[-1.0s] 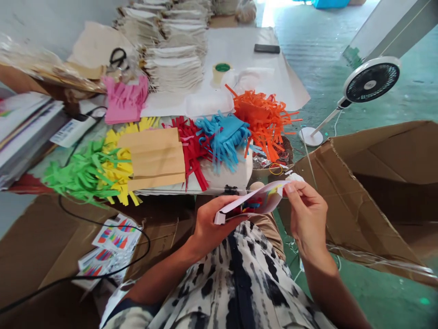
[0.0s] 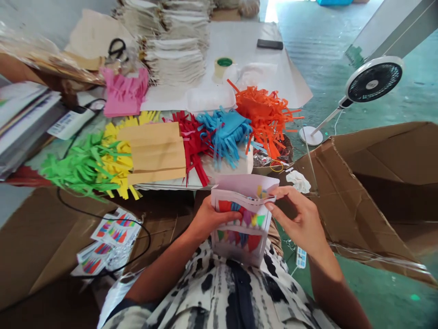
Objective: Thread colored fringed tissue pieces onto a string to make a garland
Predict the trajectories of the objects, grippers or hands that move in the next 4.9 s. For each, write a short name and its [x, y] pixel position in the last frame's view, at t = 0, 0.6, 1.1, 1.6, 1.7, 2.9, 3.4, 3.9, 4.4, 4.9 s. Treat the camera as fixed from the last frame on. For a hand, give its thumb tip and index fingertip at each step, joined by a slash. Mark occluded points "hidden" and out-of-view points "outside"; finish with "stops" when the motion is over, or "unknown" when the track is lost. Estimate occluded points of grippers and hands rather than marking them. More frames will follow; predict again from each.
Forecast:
left hand: [242, 216]/[238, 204] [222, 199]/[214, 185] [219, 192]/[216, 192] [220, 187]/[219, 182] [221, 186]/[221, 185] [253, 212]/[248, 200] [252, 208]/[247, 201] [232, 199]/[225, 183] [229, 200]/[229, 190] [220, 187]/[223, 179]
right hand: [268, 204]/[268, 195] [267, 209]/[263, 196] [262, 203]/[258, 199] [265, 196]/[263, 195] [263, 197]/[260, 196] [268, 199]/[265, 199] [272, 203]/[269, 203] [272, 202]/[270, 202] [271, 199]/[264, 196] [268, 200]/[260, 196]

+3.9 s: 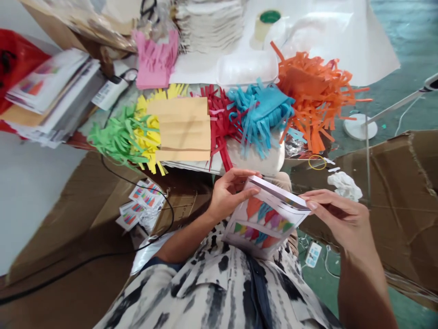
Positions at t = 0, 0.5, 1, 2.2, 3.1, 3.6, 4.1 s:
white packet printed with colorful tassels: [265, 218] [262, 219] [259, 217] [259, 218] [257, 218] [255, 218] [252, 219]
left hand: [261, 194]/[253, 175] [256, 194]/[258, 183] [248, 179]/[251, 170] [250, 195]/[249, 176] [246, 184]/[248, 181] [245, 182]/[244, 179] [241, 183]/[241, 183]
right hand: [308, 206]/[305, 206] [307, 203]/[298, 197] [303, 203]/[294, 197] [301, 203]/[291, 194] [301, 204]/[287, 198] [299, 206]/[285, 200] [297, 205]/[283, 199]

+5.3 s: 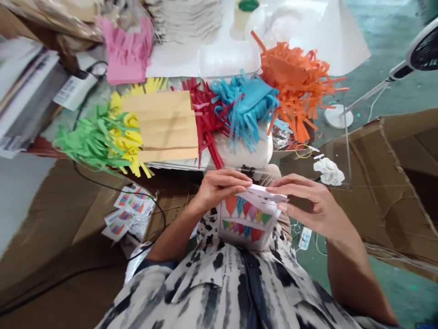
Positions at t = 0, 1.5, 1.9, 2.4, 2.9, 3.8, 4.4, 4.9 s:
white packet printed with colorful tassels: [248, 217] [247, 218] [246, 218] [254, 214] [249, 223] [250, 221] [265, 160] [288, 107]
left hand: [248, 191]/[252, 184] [258, 207]/[262, 199] [257, 197]/[261, 197] [254, 199]/[262, 185] [253, 197]/[260, 187] [255, 189]/[267, 182] [98, 114]/[107, 110] [155, 107]/[142, 83]
right hand: [279, 202]/[266, 194] [276, 205]/[268, 198] [271, 202]/[264, 192] [279, 194]/[271, 185] [273, 203]/[267, 192] [284, 192]/[273, 184] [289, 99]/[289, 96] [211, 130]/[206, 130]

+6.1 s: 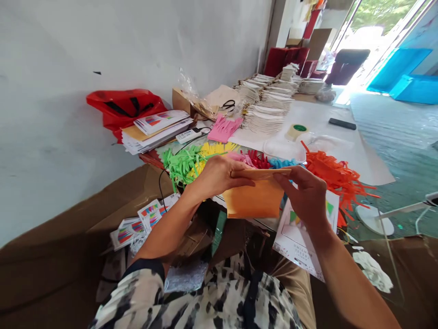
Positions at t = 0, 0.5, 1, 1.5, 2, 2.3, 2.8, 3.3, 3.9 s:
tan backing paper sheet: [255, 194] [309, 240] [338, 243] [334, 256] [339, 260] [334, 273] [328, 264] [329, 267] [335, 268]
left hand: [254, 184]/[255, 172] [314, 175]/[305, 181] [353, 202]/[325, 210] [365, 219]/[347, 225] [370, 225]/[348, 232] [366, 220]/[344, 231] [371, 242]/[359, 240] [360, 230]/[352, 220] [346, 221]/[340, 218]
right hand: [274, 175]/[275, 172] [378, 210]/[367, 219] [421, 255]/[410, 281] [405, 262]/[395, 248] [401, 269]/[396, 269] [394, 270]/[391, 269] [378, 263]/[374, 263] [385, 259]/[386, 255] [396, 257]/[382, 252]

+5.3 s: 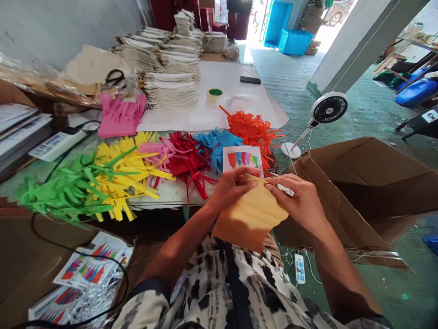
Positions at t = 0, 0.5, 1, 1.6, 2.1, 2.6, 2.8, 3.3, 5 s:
white packet printed with colorful tassels: [242, 161] [242, 161] [242, 161] [242, 161] [242, 161] [242, 161] [242, 161] [242, 177] [262, 324]
tan backing paper sheet: [251, 214] [249, 215] [248, 217] [247, 217] [244, 211] [177, 149] [175, 154] stops
small clear sticker: hidden hidden hidden hidden [257, 181] [269, 173] [263, 165] [255, 146] [294, 245]
left hand: [261, 184]/[261, 174] [261, 178]/[256, 188] [263, 186]/[264, 193] [263, 183]/[263, 190] [258, 176]/[249, 195] [162, 99]/[155, 119] [156, 118]/[158, 120] [248, 159]/[241, 142] [275, 280]/[278, 266]
right hand: [269, 186]/[265, 182] [265, 186]/[264, 181] [263, 183]/[261, 181] [265, 185]/[263, 182] [261, 187]/[260, 187] [281, 172]/[285, 171] [270, 166]/[273, 166] [256, 141]/[259, 145] [293, 256]/[298, 253]

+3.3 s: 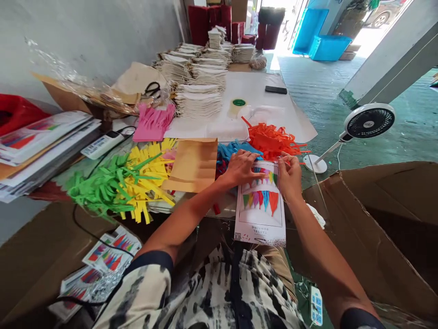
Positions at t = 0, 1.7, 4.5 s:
white packet printed with colorful tassels: [261, 203] outside [273, 304]
small clear sticker: [276, 163] [320, 303] [326, 277]
left hand: [267, 176]/[261, 157] outside/[298, 328] [268, 326]/[274, 292]
right hand: [278, 159]/[280, 162] [317, 315]/[326, 318] [306, 290]/[314, 304]

